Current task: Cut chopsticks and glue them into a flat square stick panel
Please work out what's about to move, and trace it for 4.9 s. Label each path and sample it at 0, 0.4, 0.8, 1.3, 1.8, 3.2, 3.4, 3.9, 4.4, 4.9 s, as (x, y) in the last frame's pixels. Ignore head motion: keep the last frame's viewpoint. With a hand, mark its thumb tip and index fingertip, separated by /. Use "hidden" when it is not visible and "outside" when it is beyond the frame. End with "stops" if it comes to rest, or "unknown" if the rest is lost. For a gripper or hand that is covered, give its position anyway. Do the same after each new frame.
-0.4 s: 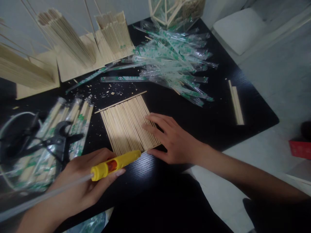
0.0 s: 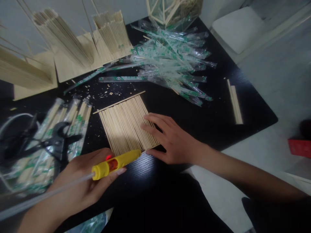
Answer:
yellow hot glue gun: (116, 164) (118, 163) (123, 162) (127, 160) (129, 159) (138, 154) (139, 154) (140, 154) (141, 153) (137, 156)
left hand: (121, 168)/(113, 170) (123, 169)/(117, 170) (128, 166)/(122, 166) (131, 164)/(124, 166) (132, 164)/(128, 164) (141, 159)/(130, 163) (142, 159)/(132, 162) (143, 158)/(136, 160) (143, 157)/(134, 160) (141, 159)/(132, 162)
right hand: (147, 152)/(141, 128) (147, 152)/(142, 128) (147, 151)/(142, 128) (148, 151)/(142, 127) (147, 152)/(142, 127) (148, 151)/(143, 122) stops

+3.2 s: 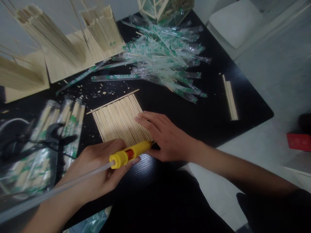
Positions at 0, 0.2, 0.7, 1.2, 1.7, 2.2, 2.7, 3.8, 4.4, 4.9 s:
yellow hot glue gun: (131, 153) (132, 154) (133, 153) (134, 153) (131, 155) (118, 159) hidden hidden (128, 154) (129, 154)
left hand: (134, 158)/(123, 163) (135, 159)/(125, 161) (135, 157)/(129, 160) (136, 156)/(127, 160) (133, 159)/(126, 162) (120, 163)/(119, 163) unknown
right hand: (143, 150)/(136, 121) (143, 149)/(135, 122) (143, 150)/(135, 120) (143, 151)/(135, 120) (143, 150)/(135, 120) (141, 157)/(135, 120) (152, 149)/(144, 116) (155, 144)/(142, 119) (159, 142)/(144, 119) (158, 142)/(143, 119)

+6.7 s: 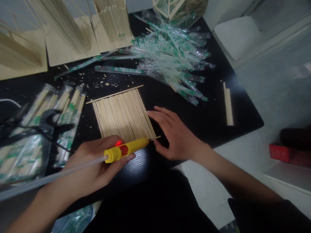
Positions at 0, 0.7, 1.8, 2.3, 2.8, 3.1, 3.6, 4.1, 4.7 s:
yellow hot glue gun: (126, 150) (122, 152) (113, 154) (117, 153) (116, 153) (114, 156) (64, 148) (37, 136) (14, 126)
left hand: (129, 154)/(121, 156) (126, 157)/(119, 157) (116, 158)/(113, 157) (120, 158)/(117, 157) (120, 158)/(116, 157) (117, 161)/(116, 158) (72, 154)/(73, 145) unknown
right hand: (158, 139)/(146, 115) (158, 140)/(147, 115) (157, 140)/(147, 116) (157, 140)/(146, 116) (157, 139)/(141, 127) (157, 140)/(140, 131) (157, 140)/(141, 123) (158, 134)/(147, 114) (65, 92)/(63, 95)

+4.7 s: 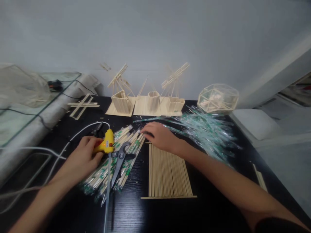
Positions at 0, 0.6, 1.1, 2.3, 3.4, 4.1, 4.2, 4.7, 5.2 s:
plastic-wrapped pair of chopsticks: hidden (136, 138) (164, 155) (168, 176) stops
left hand: (101, 148)/(103, 142) (101, 156)/(102, 141) (121, 162)/(125, 153) (152, 198)/(159, 179) (156, 193)/(160, 178) (157, 195)/(161, 177) (157, 196)/(161, 177) (157, 193)/(161, 177) (156, 193)/(161, 177)
right hand: (146, 134)/(142, 135) (150, 121)/(144, 125) (198, 152)/(192, 154) (184, 200)/(180, 175) (183, 196)/(180, 179) stops

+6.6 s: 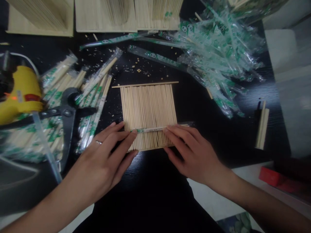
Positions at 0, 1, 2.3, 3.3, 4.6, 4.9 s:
plastic-wrapped pair of chopsticks: (152, 129) (153, 132) (154, 137) stops
left hand: (132, 150)/(138, 134) (131, 150)/(138, 136) (125, 155)/(141, 141) (126, 156)/(142, 142) (131, 154)/(142, 141) (133, 154)/(141, 140)
right hand: (169, 146)/(164, 131) (168, 146)/(165, 133) (169, 148)/(165, 138) (170, 149)/(165, 138) (178, 147)/(166, 138) (179, 147)/(165, 139)

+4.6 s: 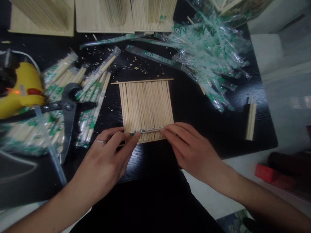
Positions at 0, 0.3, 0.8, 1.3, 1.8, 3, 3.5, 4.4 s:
left hand: (129, 146)/(140, 133) (131, 146)/(139, 132) (127, 146)/(140, 133) (122, 146)/(138, 133) (123, 146)/(137, 134) (120, 147)/(137, 134) stops
right hand: (174, 139)/(162, 131) (175, 138)/(162, 131) (174, 139)/(163, 131) (174, 139)/(163, 131) (175, 139)/(162, 132) (184, 141)/(162, 132) (184, 144)/(161, 132) (172, 139)/(160, 132)

